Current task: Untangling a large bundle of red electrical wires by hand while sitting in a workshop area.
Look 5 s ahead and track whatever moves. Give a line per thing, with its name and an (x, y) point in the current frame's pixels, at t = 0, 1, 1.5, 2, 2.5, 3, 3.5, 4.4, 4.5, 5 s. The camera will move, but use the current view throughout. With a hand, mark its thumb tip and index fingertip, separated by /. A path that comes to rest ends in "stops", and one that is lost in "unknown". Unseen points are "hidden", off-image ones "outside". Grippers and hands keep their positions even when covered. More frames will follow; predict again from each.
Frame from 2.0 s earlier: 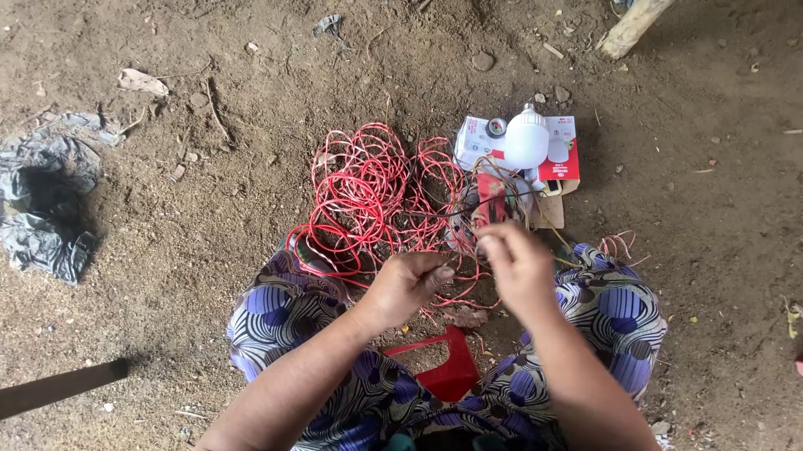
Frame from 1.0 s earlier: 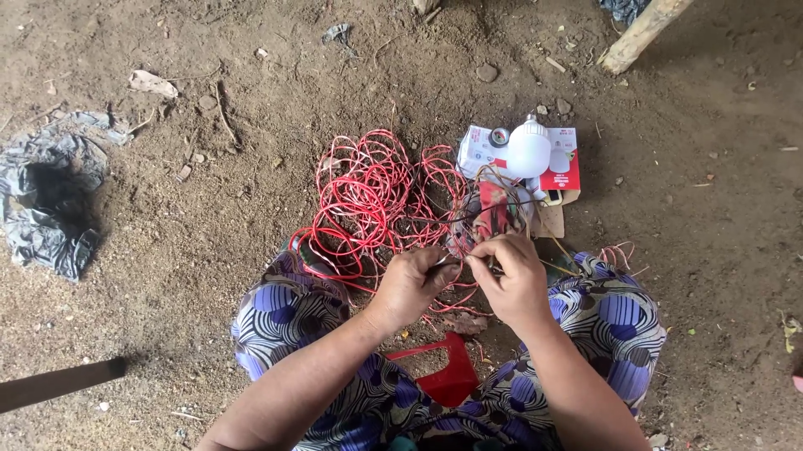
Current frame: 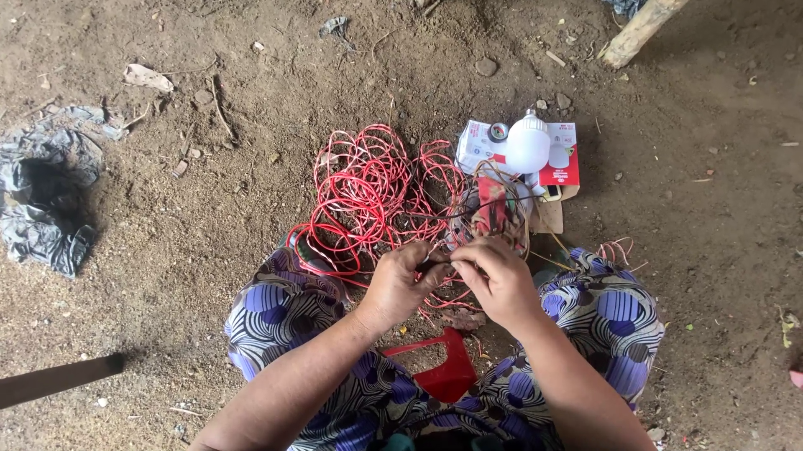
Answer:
right hand: (459, 261)/(451, 254) (472, 254)/(464, 242) (460, 255)/(459, 251) (453, 249)/(454, 247) (459, 251)/(454, 255) (458, 257)/(455, 260) (458, 257)/(455, 247) stops

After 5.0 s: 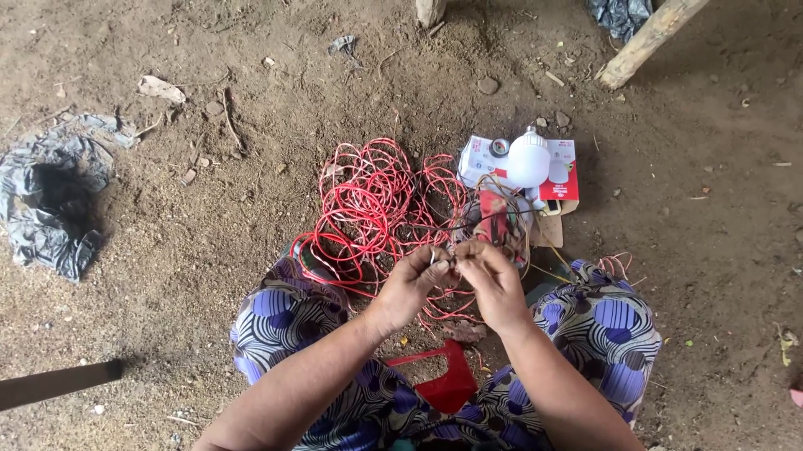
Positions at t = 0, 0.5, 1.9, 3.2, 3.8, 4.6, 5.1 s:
left hand: (451, 266)/(457, 269) (454, 269)/(460, 271) (434, 251)/(445, 261) (458, 277)/(458, 288) (444, 290)/(443, 280) (438, 281)/(441, 263) (422, 252)/(432, 245)
right hand: (460, 263)/(455, 256) (455, 264)/(452, 263) (473, 257)/(467, 281) (459, 274)/(457, 279) (468, 277)/(459, 281) (457, 281)/(458, 286) (470, 259)/(483, 258)

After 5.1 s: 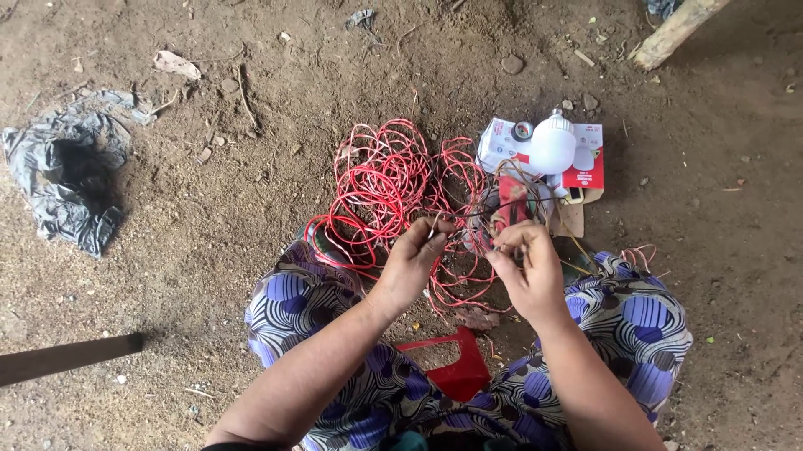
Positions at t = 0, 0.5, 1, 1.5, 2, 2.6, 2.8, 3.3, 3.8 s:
tangled red and white wire: (393, 204) (395, 207) (402, 206) (411, 201) (414, 199) (406, 201) (405, 201) (409, 203) (400, 201)
left hand: (442, 239)/(452, 231) (456, 244)/(455, 240) (442, 235)/(448, 247) (448, 244)/(447, 243) (455, 253)/(453, 260) (468, 267)/(470, 258) (461, 266)/(465, 259) (465, 283)/(468, 268) (467, 305)/(473, 308)
right hand: (493, 248)/(506, 247) (464, 267)/(471, 270) (454, 273)/(453, 280) (432, 286)/(427, 281) (463, 271)/(463, 255) (486, 251)/(477, 256) (489, 247)/(478, 257) (465, 267)/(464, 265) (528, 214)/(526, 224)

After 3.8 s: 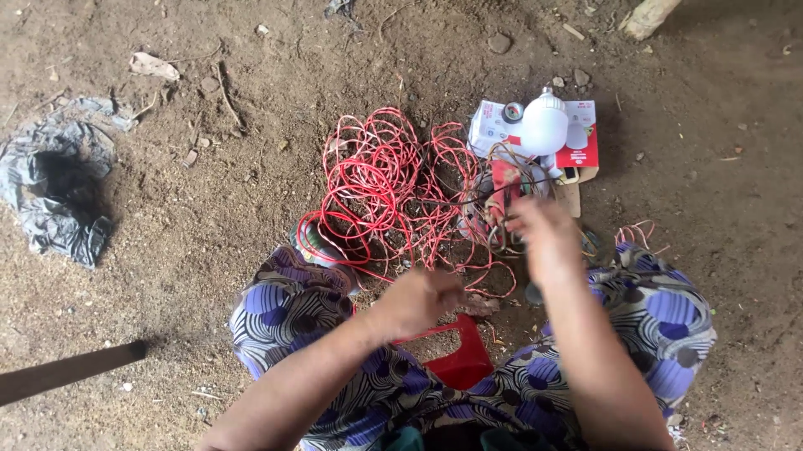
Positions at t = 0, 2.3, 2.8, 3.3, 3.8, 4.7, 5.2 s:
tangled red and white wire: (386, 195) (354, 220) (358, 215) (360, 224) (364, 218) (394, 195) (403, 191)
thin black wire: (477, 198) hidden hidden (535, 95) (437, 274) (438, 281) (454, 288)
left hand: (461, 298)/(467, 301) (449, 356)/(465, 339) (452, 342)/(452, 342) (460, 350)/(440, 357) (395, 258)/(405, 258) (456, 243)/(433, 241) (486, 255)/(458, 248)

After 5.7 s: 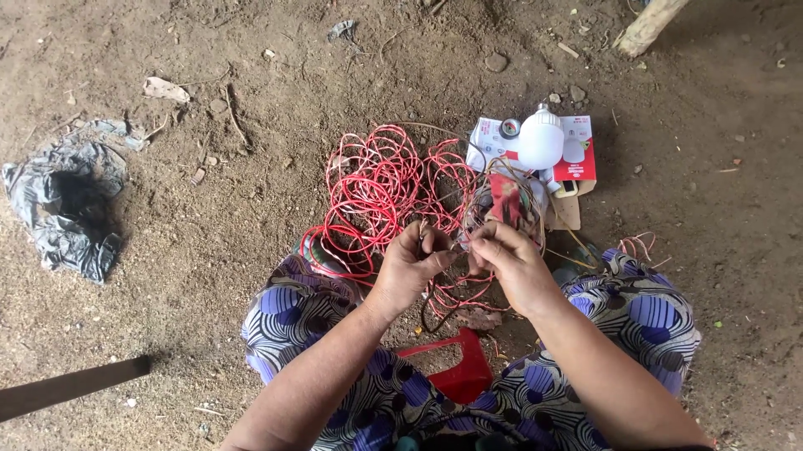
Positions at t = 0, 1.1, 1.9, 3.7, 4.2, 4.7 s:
tangled red and white wire: (388, 205) (384, 205) (382, 208) (398, 221) (399, 222) (390, 222)
thin black wire: (429, 298) (422, 299) (419, 301) (421, 314) stops
left hand: (458, 256)/(429, 252) (449, 264)/(426, 263) (441, 262)/(420, 262) (433, 259)/(412, 253) (437, 263)/(418, 259) (427, 256)/(407, 258)
right hand: (476, 240)/(470, 246) (476, 252)/(479, 265) (469, 257)/(462, 251) unknown

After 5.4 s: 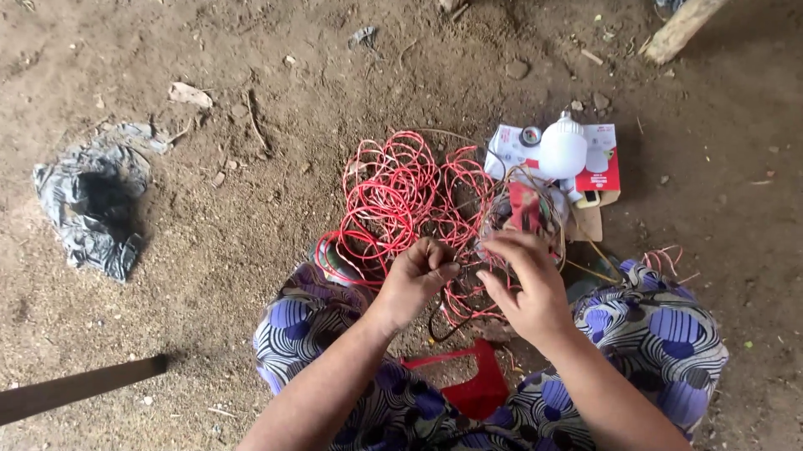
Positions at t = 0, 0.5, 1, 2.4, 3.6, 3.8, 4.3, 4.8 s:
tangled red and white wire: (403, 210) (397, 212) (388, 213) (361, 228) (387, 217) stops
thin black wire: (437, 307) (429, 308) (422, 313) (423, 304) (456, 311) (453, 312) (451, 312) (425, 307)
left hand: (455, 273)/(432, 273) (454, 274)/(433, 275) (392, 227)/(423, 247) (411, 235)/(435, 242) (466, 288)/(466, 297) (464, 284)/(463, 295) (459, 283)/(461, 284) (433, 251)/(437, 257)
right hand: (479, 271)/(486, 243) (481, 271)/(478, 268) (470, 278)/(464, 276) (445, 286)/(443, 282) (489, 278)/(486, 272) (487, 280)/(486, 274) (488, 281)/(483, 276) (502, 266)/(497, 265)

